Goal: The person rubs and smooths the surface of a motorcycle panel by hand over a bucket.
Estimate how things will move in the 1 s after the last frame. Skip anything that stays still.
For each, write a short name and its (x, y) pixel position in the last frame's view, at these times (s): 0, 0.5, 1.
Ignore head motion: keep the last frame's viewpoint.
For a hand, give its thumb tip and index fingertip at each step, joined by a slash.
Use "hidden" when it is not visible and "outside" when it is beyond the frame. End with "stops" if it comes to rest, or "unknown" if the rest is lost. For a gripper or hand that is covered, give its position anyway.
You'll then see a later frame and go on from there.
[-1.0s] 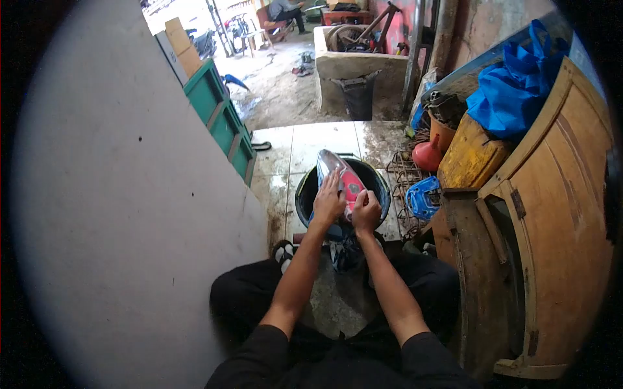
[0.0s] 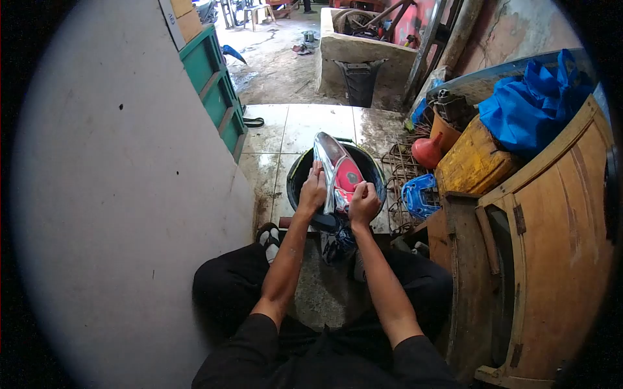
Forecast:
left hand: (321, 171)/(318, 161) (320, 162)/(316, 153) (339, 182)/(332, 170)

